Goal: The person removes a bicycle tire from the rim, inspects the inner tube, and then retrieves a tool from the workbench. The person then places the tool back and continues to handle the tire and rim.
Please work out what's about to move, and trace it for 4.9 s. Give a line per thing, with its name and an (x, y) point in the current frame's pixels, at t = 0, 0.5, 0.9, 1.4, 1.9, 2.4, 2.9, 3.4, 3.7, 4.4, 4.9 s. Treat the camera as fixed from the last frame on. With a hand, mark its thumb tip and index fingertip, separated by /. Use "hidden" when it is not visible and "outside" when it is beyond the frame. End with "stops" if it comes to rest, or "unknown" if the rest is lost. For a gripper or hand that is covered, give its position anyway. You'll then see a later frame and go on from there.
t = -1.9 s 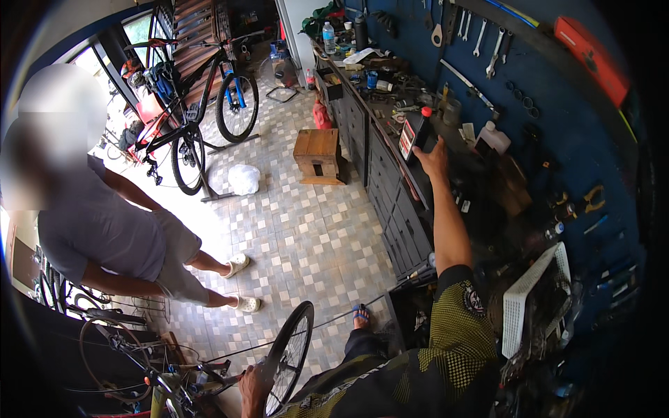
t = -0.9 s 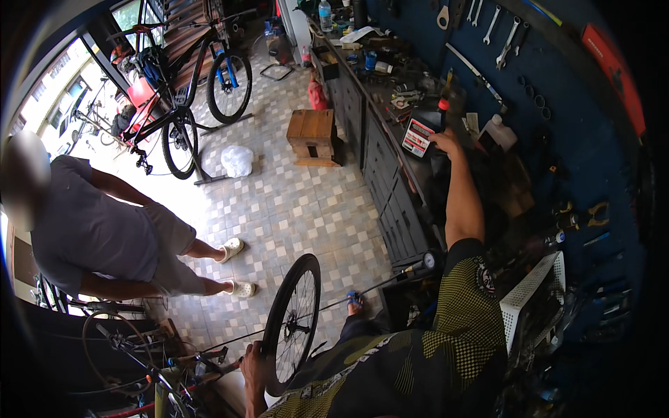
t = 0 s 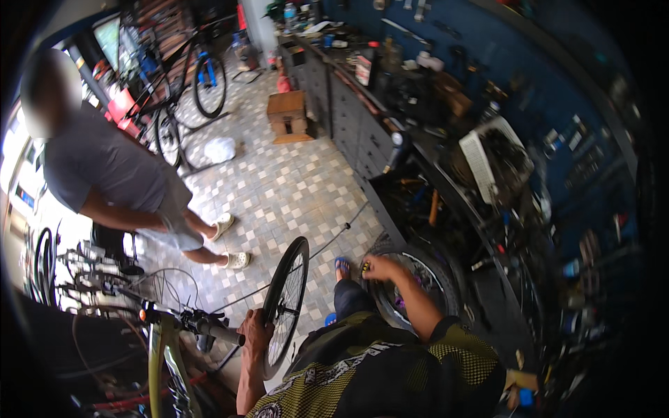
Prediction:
black bicycle wheel with narrow tire: (284, 308) (307, 341) (329, 352) (349, 358) (357, 359) (362, 360) (364, 359) (358, 359) (354, 359) stops
dark gray rag: hidden hidden hidden hidden (542, 263) (524, 240) (535, 245) (523, 232) stops
left hand: (269, 324)/(264, 316) (287, 346)/(283, 334) (308, 360)/(302, 346) (326, 367)/(319, 360) (345, 366)/(335, 360) (347, 369)/(337, 368) (346, 366)/(339, 368) (338, 363)/(331, 363) (335, 360)/(328, 359) (338, 355)/(330, 352) (333, 359)/(325, 355)
right hand: (362, 277)/(364, 261) (399, 349)/(405, 343) (430, 373)/(433, 371) (454, 360)/(458, 353) (509, 321)/(514, 312) (529, 251)/(532, 246) (559, 247)/(559, 243) (544, 283)/(545, 277) (513, 330)/(512, 326) (469, 364)/(470, 359) (465, 362)/(467, 357)

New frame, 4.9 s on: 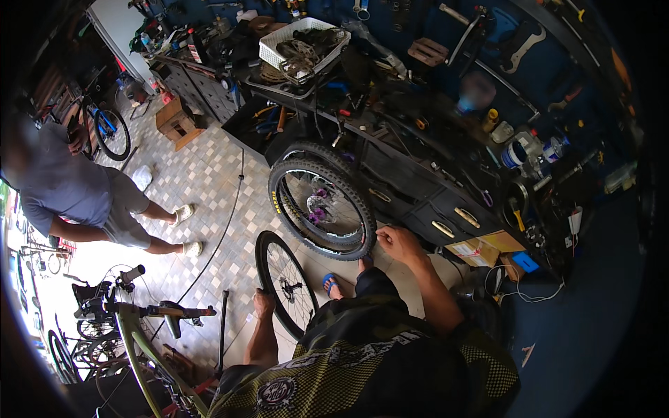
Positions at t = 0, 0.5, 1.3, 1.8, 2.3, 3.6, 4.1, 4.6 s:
black bicycle wheel with narrow tire: (286, 286) (287, 285) (291, 285) (300, 280) (327, 276) (346, 270) (325, 287) (310, 301)
left hand: (270, 292)/(263, 291) (271, 291)/(266, 290) (273, 291)/(256, 282) (294, 285)/(277, 274) (353, 270)/(336, 258) (358, 266)/(344, 256) (293, 296)/(278, 289) (289, 307)/(279, 304)
right hand: (378, 238)/(379, 233) (380, 240)/(380, 235) (398, 238)/(399, 234) (541, 237)/(546, 233) (556, 270)/(563, 274) (558, 272)/(571, 276) (555, 232)/(565, 225) (454, 216)/(459, 214)

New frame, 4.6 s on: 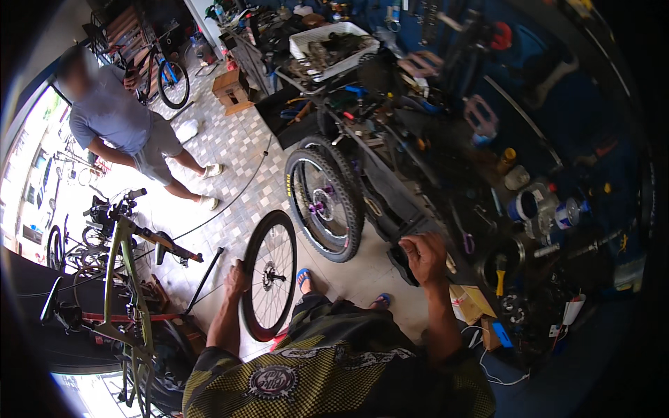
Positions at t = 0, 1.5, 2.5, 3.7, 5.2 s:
black bicycle wheel with narrow tire: (269, 276) (261, 254) (259, 260) (263, 257) (254, 253)
dark gray rag: (422, 118) (422, 118) (453, 140) (437, 122) (395, 117)
left hand: (248, 272)/(242, 266) (242, 258)/(241, 253) (242, 272)/(239, 270) (246, 267)/(241, 267) (239, 260)/(235, 258)
right hand: (402, 241)/(408, 241) (359, 178)/(358, 170) (477, 138)/(483, 141) (458, 128)/(465, 121) (368, 157)/(378, 145)

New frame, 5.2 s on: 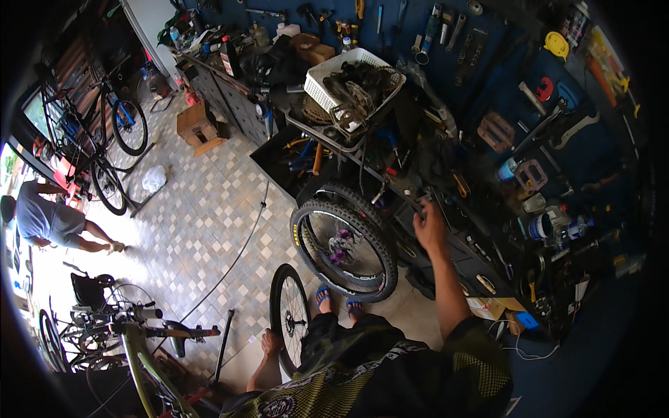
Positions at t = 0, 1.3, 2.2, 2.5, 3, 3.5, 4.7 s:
black bicycle wheel with narrow tire: (291, 322) (267, 287) (263, 290) (262, 292) (271, 293) (275, 293) (312, 313)
left hand: (278, 335)/(271, 333) (251, 274)/(242, 271) (250, 277)/(241, 271) (260, 285)/(249, 280) (276, 295)/(266, 289) (274, 309)/(265, 302) (338, 337)/(338, 330)
right hand: (416, 214)/(424, 198) (369, 111)/(386, 94) (370, 126)/(385, 112) (381, 210)/(389, 198) (399, 245)/(405, 233) (376, 314)/(381, 303) (491, 353)/(494, 348)

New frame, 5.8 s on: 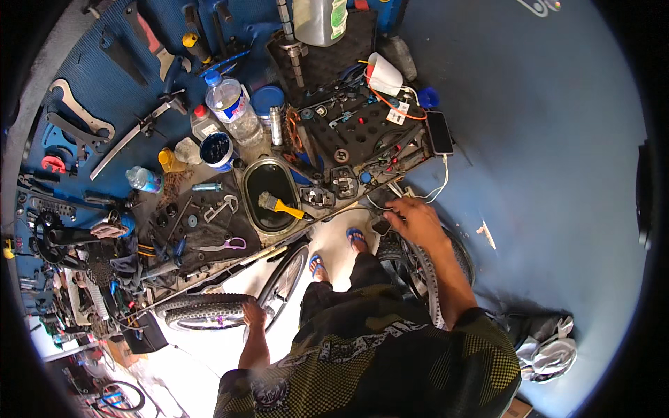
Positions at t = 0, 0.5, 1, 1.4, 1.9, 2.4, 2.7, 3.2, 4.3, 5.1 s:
dark gray rag: (128, 268) (128, 268) (128, 268) (128, 268) (128, 268) (128, 268) (124, 269) (131, 231) (129, 252) (129, 252)
left hand: (259, 307)/(253, 298) (283, 283)/(290, 298) (287, 257)/(304, 238) (327, 231)/(289, 219) (271, 299)/(234, 289) (290, 336)/(262, 343) (313, 346)/(297, 356) (323, 341)/(314, 349) (254, 366)/(245, 365) (214, 408)/(210, 405)
right hand: (388, 216)/(391, 205) (378, 174)/(373, 167) (341, 256)/(308, 216) (309, 282)/(255, 219) (260, 362)/(205, 311) (168, 316)/(142, 292) (140, 275)/(122, 259) (136, 214)/(139, 213) (180, 310)/(168, 298) (168, 365)/(159, 355)

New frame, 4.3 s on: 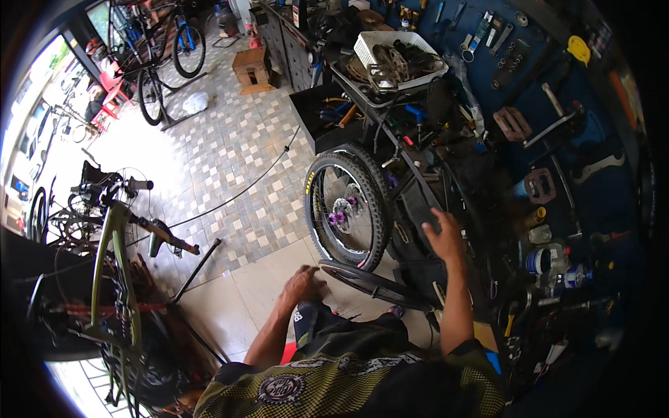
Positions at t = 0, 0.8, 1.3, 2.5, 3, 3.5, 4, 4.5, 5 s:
white plastic basket of bike parts: (400, 61) (400, 61) (400, 61) (400, 61) (400, 61) (407, 61) (408, 72) (369, 50) (317, 35)
left hand: (322, 285)/(315, 269) (246, 221)/(242, 209) (253, 152)/(250, 147) (340, 90)/(356, 85) (344, 89)/(357, 86) (386, 47)/(390, 57) (388, 57)/(394, 64) (334, 41)/(347, 51) (276, 29)/(293, 35)
right hand: (425, 225)/(433, 209) (339, 184)/(347, 170) (279, 151)/(286, 144) (373, 119)/(368, 126) (359, 119)/(353, 125) (431, 117)/(431, 127) (422, 106)/(427, 112) (383, 75)/(387, 74) (335, 38)/(344, 36)

